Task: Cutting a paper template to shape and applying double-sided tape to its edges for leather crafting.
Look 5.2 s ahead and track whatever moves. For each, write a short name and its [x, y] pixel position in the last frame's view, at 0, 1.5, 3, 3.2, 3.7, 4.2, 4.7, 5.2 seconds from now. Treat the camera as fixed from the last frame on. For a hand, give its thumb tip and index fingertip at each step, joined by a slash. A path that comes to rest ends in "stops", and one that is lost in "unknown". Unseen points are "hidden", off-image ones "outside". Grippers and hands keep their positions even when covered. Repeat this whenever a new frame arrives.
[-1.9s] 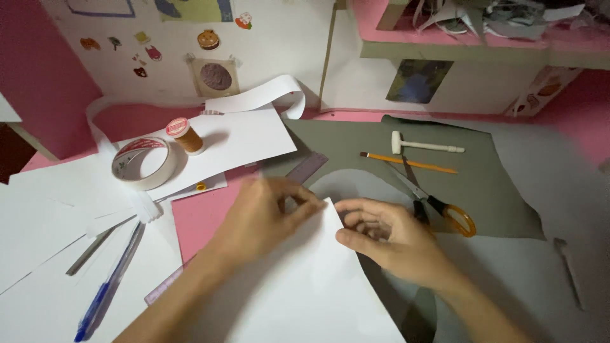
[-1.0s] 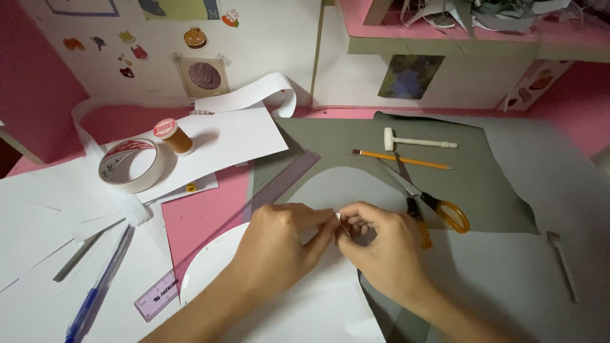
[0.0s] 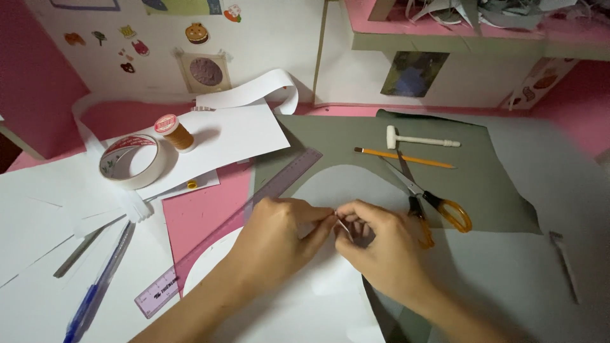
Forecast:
white paper template: [295, 297] [306, 273] [301, 265] [300, 264] [300, 253] [308, 253] [328, 261] [327, 267]
left hand: [327, 222]/[331, 234] [295, 201]/[299, 195] [322, 207]/[329, 198] [318, 204]/[327, 197] [200, 143]/[209, 157] [269, 167]/[277, 172] [297, 191]/[308, 179] [318, 192]/[314, 188]
right hand: [343, 233]/[336, 224] [365, 225]/[354, 185] [343, 219]/[336, 201] [346, 219]/[333, 203] [351, 214]/[344, 192] [353, 208]/[351, 185] [361, 234]/[345, 193] [359, 234]/[336, 188]

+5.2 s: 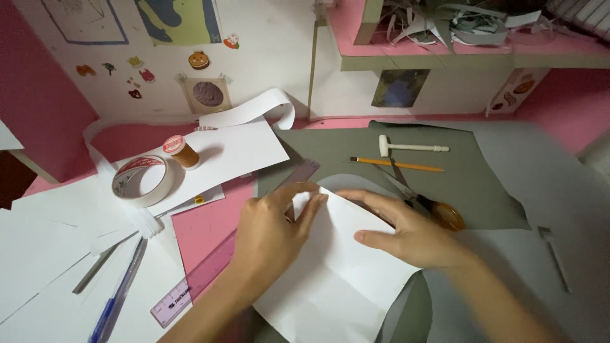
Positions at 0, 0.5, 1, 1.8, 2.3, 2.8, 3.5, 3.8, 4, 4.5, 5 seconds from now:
white paper template: [329, 267] [324, 267] [324, 268] [337, 282] [342, 283] [350, 282] stops
bunch of tape backing scraps: hidden [285, 209] [285, 206] [304, 216] [314, 222] [313, 221] [308, 228] [310, 227] [309, 222] [310, 225] [307, 219]
left hand: [316, 198]/[313, 195] [322, 204]/[322, 198] [321, 203]/[317, 197] [326, 212]/[332, 205] [340, 212]/[342, 216] [339, 211]/[339, 216] [339, 217]/[336, 216] [342, 219]/[348, 223] [342, 219]/[346, 224] [341, 225]/[343, 227] [346, 219]/[348, 224]
right hand: [356, 234]/[333, 194] [355, 238]/[332, 199] [353, 237]/[326, 200] [351, 220]/[341, 212] [347, 214]/[348, 228] [346, 212]/[348, 223] [354, 220]/[349, 219] [353, 221]/[349, 221] [349, 226]/[346, 225] stops

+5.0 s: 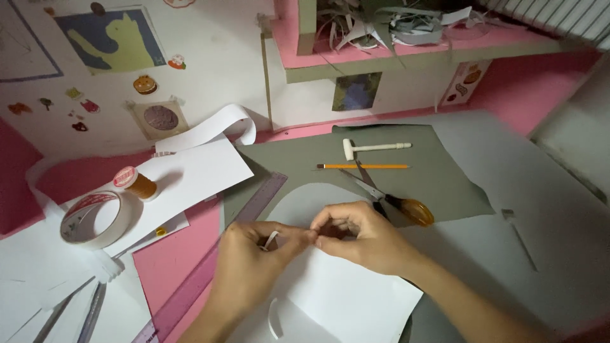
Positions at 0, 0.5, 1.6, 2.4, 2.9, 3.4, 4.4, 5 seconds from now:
white paper template: [319, 300] [317, 303] [312, 306] [316, 310] [317, 308] [314, 310] [324, 284] [324, 280]
bunch of tape backing scraps: [270, 241] [266, 237] [265, 237] [266, 246] [266, 245] [240, 236] [189, 217] [164, 209]
left hand: [310, 235]/[314, 240] [308, 234]/[291, 245] [294, 241]/[293, 234] [297, 240]/[311, 245] [302, 242]/[313, 247] [297, 244]/[304, 241] [166, 208]/[181, 207] [163, 193]/[166, 219]
right hand: [315, 240]/[312, 243] [307, 243]/[310, 243] [319, 236]/[318, 242] [320, 241]/[314, 242] [319, 242]/[314, 242] [314, 238]/[309, 244] [346, 213]/[345, 211] [333, 223]/[330, 188]

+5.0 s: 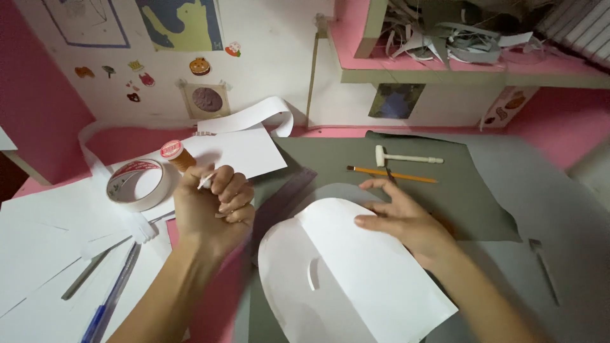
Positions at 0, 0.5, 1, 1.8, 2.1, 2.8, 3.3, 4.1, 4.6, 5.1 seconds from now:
white paper template: [345, 276] [344, 262] [324, 260] [313, 259] [311, 260] [311, 259] [319, 249] [322, 271] [319, 273] [318, 275]
bunch of tape backing scraps: [210, 183] [240, 206] hidden hidden hidden [303, 228] [231, 217] hidden hidden hidden
left hand: [212, 169]/[210, 192] [226, 183]/[217, 204] [324, 234]/[301, 220] [298, 193]/[299, 181] [299, 193]/[302, 181] [296, 231]/[288, 225] [257, 168]/[267, 163] [335, 262]/[333, 232] [332, 266]/[337, 241] [329, 280]/[339, 275]
right hand: [363, 223]/[362, 190] [370, 227]/[362, 201] [369, 231]/[352, 182] [361, 238]/[347, 191] [359, 239]/[343, 195] [358, 238]/[346, 192] [366, 230]/[358, 181] [350, 224]/[345, 191] [339, 222]/[337, 203] [347, 198]/[339, 183]

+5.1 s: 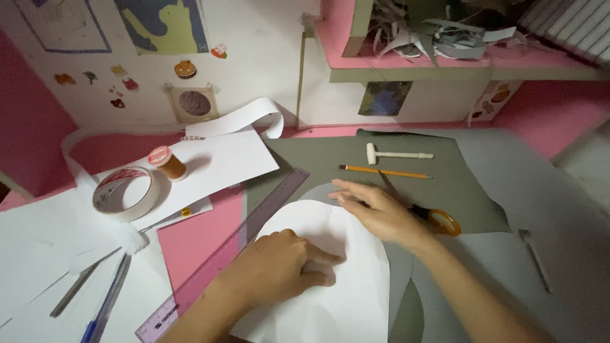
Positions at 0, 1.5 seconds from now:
white paper template: [315, 276] [243, 236]
left hand: [326, 281]/[336, 275] [299, 210]/[302, 202]
right hand: [341, 197]/[332, 182] [315, 203]/[311, 204]

